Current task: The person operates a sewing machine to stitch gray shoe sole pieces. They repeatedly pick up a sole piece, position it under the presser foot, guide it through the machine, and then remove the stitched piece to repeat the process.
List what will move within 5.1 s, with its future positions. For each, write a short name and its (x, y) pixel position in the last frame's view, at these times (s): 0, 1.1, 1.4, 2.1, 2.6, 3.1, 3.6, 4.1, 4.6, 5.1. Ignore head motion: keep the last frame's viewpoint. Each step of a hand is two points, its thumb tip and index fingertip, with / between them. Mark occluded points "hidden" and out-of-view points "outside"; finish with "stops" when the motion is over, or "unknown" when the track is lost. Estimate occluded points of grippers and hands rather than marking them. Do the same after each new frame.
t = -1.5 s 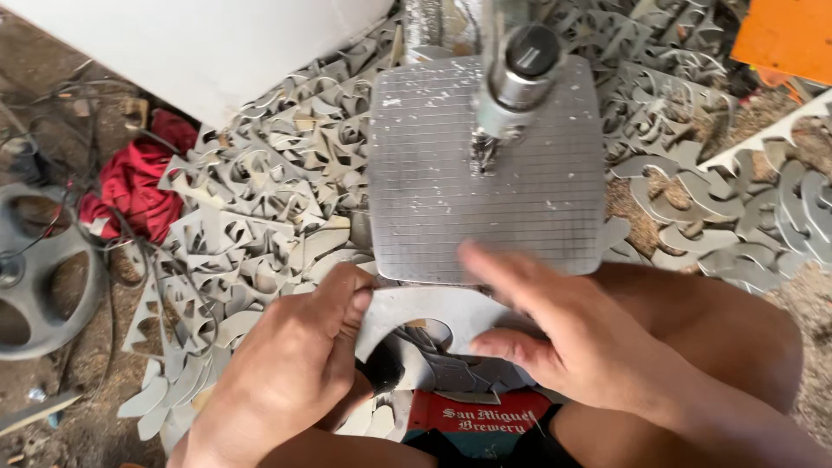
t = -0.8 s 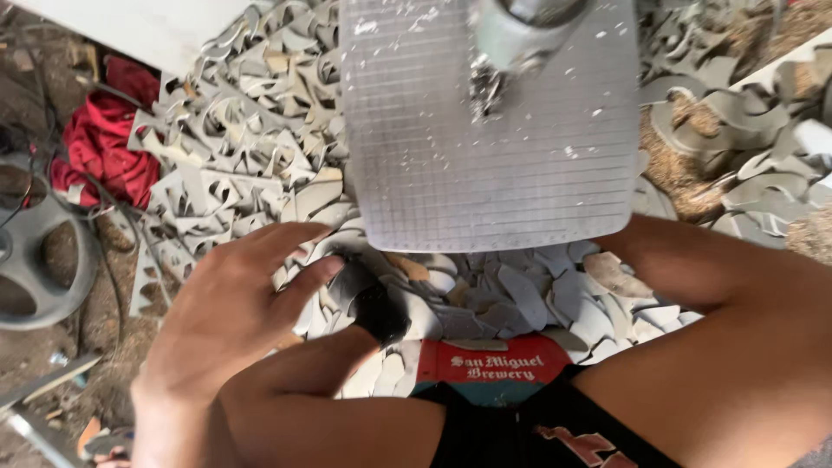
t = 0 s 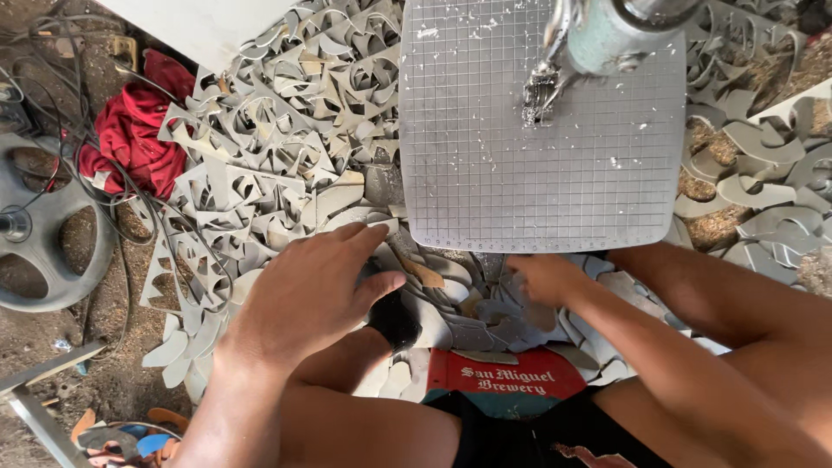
curved gray sole piece: (536, 309) (522, 148) (525, 142) (533, 139) (533, 137) (536, 133) (537, 132) stops
left hand: (402, 275)/(386, 225) (491, 173)/(485, 130) (493, 161)/(486, 121) (502, 161)/(485, 131) (504, 162)/(480, 139) (516, 162)/(482, 143) (490, 186)/(489, 130) (482, 175)/(485, 133) (489, 173)/(486, 132) (510, 185)/(495, 142)
right hand: (512, 292)/(502, 267) (584, 198)/(579, 169) (587, 184)/(581, 155) (606, 164)/(592, 140) (611, 153)/(591, 132) (606, 131)/(610, 108) (616, 121)/(629, 90) (570, 186)/(586, 137) (573, 167)/(585, 126) (574, 139)/(585, 103)

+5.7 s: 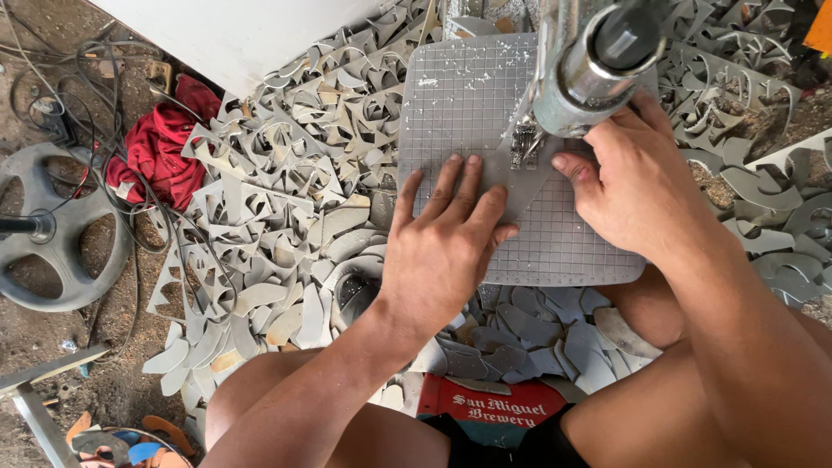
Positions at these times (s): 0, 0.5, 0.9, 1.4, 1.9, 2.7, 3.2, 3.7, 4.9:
curved gray sole piece: (520, 175) (519, 169) (518, 162) (518, 150) (516, 141) (511, 143) (504, 121) (497, 114) (482, 98)
left hand: (513, 230)/(493, 193) (495, 250)/(491, 187) (502, 236)/(491, 191) (515, 229)/(495, 194) (533, 226)/(503, 184) (494, 222)/(485, 161) (489, 202)/(495, 155) (489, 194)/(493, 146) (486, 173)/(492, 128)
right hand: (570, 160)/(566, 127) (552, 175)/(563, 149) (537, 212)/(553, 174) (545, 197)/(552, 165) (553, 182)/(554, 153) (531, 234)/(558, 199) (554, 204)/(548, 183) (569, 185)/(555, 169) (571, 152)/(553, 148)

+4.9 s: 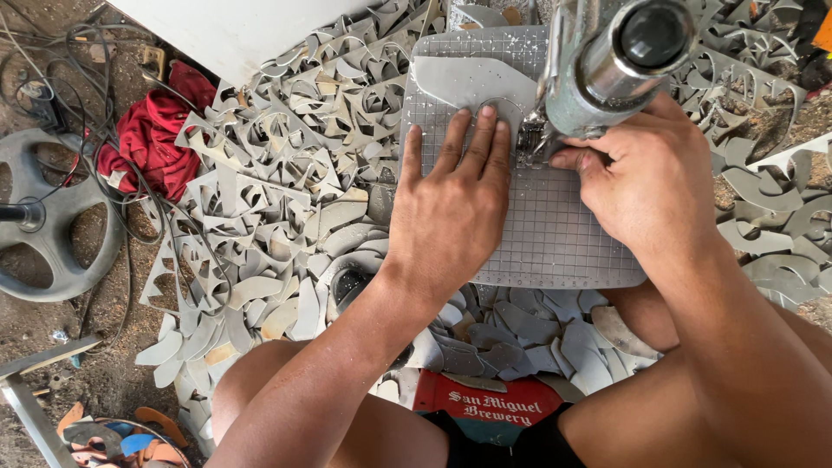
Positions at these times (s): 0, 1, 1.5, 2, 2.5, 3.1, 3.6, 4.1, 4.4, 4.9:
curved gray sole piece: (487, 91) (492, 118) (489, 126) hidden hidden hidden hidden hidden hidden hidden
curved gray sole piece: hidden hidden hidden (429, 337) (499, 217) (514, 189) (514, 183) (516, 179) (517, 177) (521, 174)
left hand: (490, 171)/(497, 124) (400, 138)/(401, 73) (480, 138)/(483, 98) (327, 94)/(267, 28) (449, 242)/(446, 201) (466, 207)/(457, 160) (469, 197)/(462, 149) (479, 199)/(460, 155) (483, 199)/(459, 160) (498, 206)/(462, 168)
right hand: (578, 151)/(560, 146) (710, 181)/(728, 174) (469, 311)/(487, 265) (449, 363)/(448, 346) (578, 261)/(580, 240) (577, 225)/(570, 211) (571, 215)/(571, 206) (592, 190)/(581, 182) (604, 183)/(584, 176) (613, 150)/(596, 148)

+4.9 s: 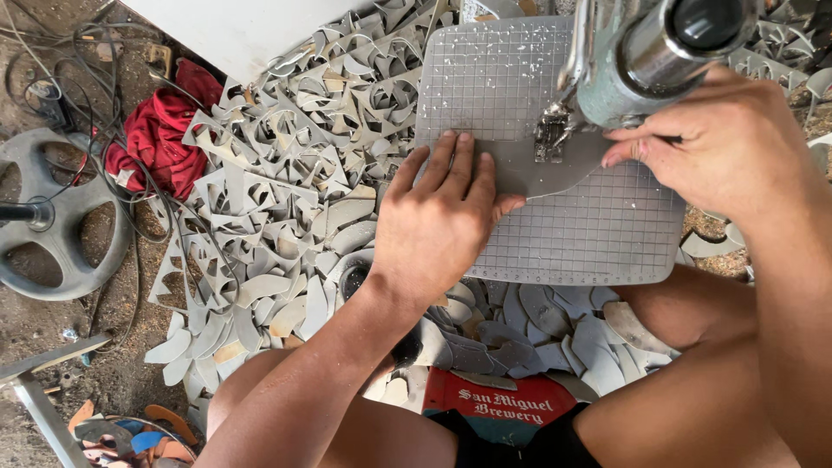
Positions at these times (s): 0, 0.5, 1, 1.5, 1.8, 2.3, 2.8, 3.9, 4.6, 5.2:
curved gray sole piece: (541, 166) (542, 165) (546, 163) (535, 171) (536, 165) (542, 154) (543, 135) (533, 117) (532, 108) (524, 105)
left hand: (519, 199)/(481, 161) (537, 202)/(492, 170) (554, 196)/(506, 165) (492, 236)/(496, 196) (505, 237)/(504, 193) (526, 236)/(517, 187) (544, 233)/(524, 185) (573, 214)/(534, 168) (525, 212)/(525, 165) (515, 194)/(522, 159)
right hand: (634, 141)/(616, 139) (638, 89)/(643, 71) (644, 72)/(662, 60) (567, 199)/(585, 164) (573, 198)/(583, 160) (574, 182)/(585, 146) (579, 170)/(581, 138) (587, 158)/(580, 137) (561, 204)/(576, 175) (575, 192)/(580, 163)

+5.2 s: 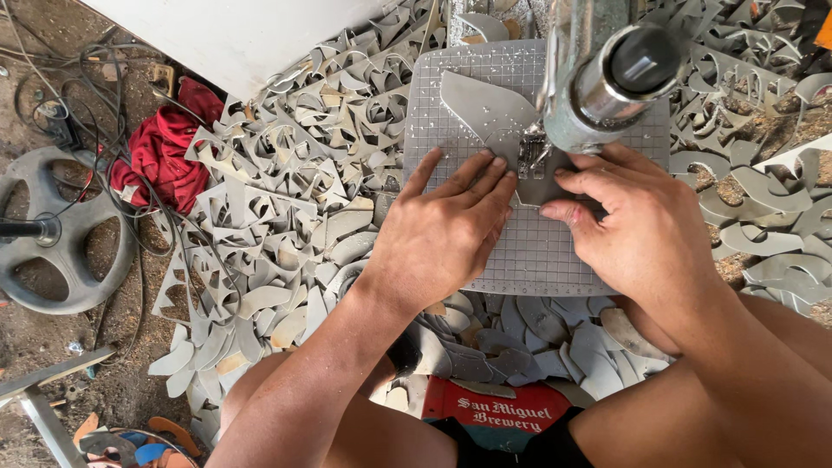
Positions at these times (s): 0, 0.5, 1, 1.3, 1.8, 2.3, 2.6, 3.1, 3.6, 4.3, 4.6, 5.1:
curved gray sole piece: (507, 127) (502, 120) (496, 113) (492, 111) (486, 108) (484, 107) (481, 106) (504, 70) (293, 43) hidden hidden hidden
curved gray sole piece: hidden hidden hidden hidden hidden hidden hidden hidden hidden hidden (500, 347) (502, 244)
left hand: (500, 213)/(506, 179) (499, 208)/(507, 171) (499, 201)/(507, 167) (500, 199)/(509, 165) (499, 195)/(508, 164) (502, 193)/(508, 159) (500, 189)/(507, 158) (485, 141)/(517, 94) (377, 98)/(311, 28) (346, 160)/(334, 148) (339, 166)/(325, 158) (443, 247)/(445, 225)
right hand: (558, 208)/(563, 181) (559, 197)/(562, 170) (567, 186)/(563, 158) (568, 181)/(566, 155) (567, 173)/(576, 160) (576, 165)/(567, 159) (576, 164)/(562, 151) (611, 111)/(624, 89) (732, 137)/(771, 115) (538, 292)/(537, 259) (508, 363)/(490, 339) (584, 279)/(571, 263)

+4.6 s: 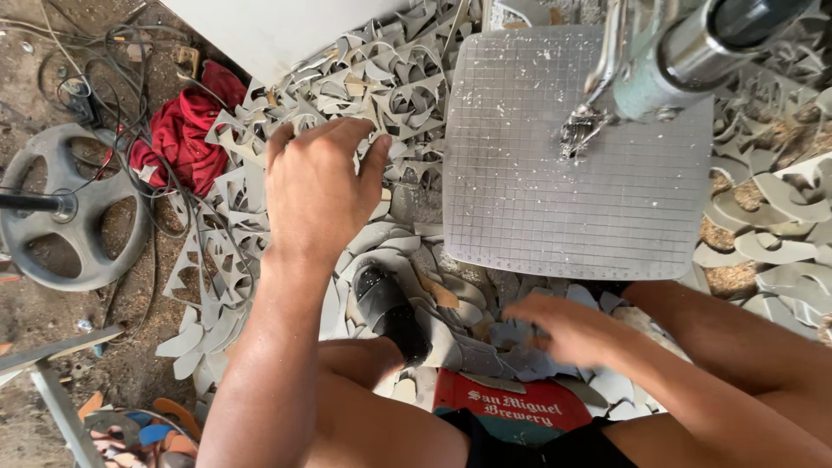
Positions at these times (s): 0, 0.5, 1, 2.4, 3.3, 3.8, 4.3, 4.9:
curved gray sole piece: (520, 335) (541, 223) (551, 184) (569, 164) (581, 159) (579, 164) (565, 175) (570, 159)
left hand: (383, 138)/(368, 130) (486, 220)/(489, 198) (519, 208)/(497, 167) (547, 197)/(512, 167) (576, 197)/(543, 165) (593, 196)/(551, 151) (526, 229)/(526, 183) (554, 234)/(543, 181)
right hand: (528, 351)/(509, 328) (619, 263)/(607, 246) (619, 221)/(608, 207) (647, 171)/(628, 159) (652, 98)/(665, 72) (660, 91)/(662, 73) (592, 200)/(610, 166) (599, 183)/(610, 149)

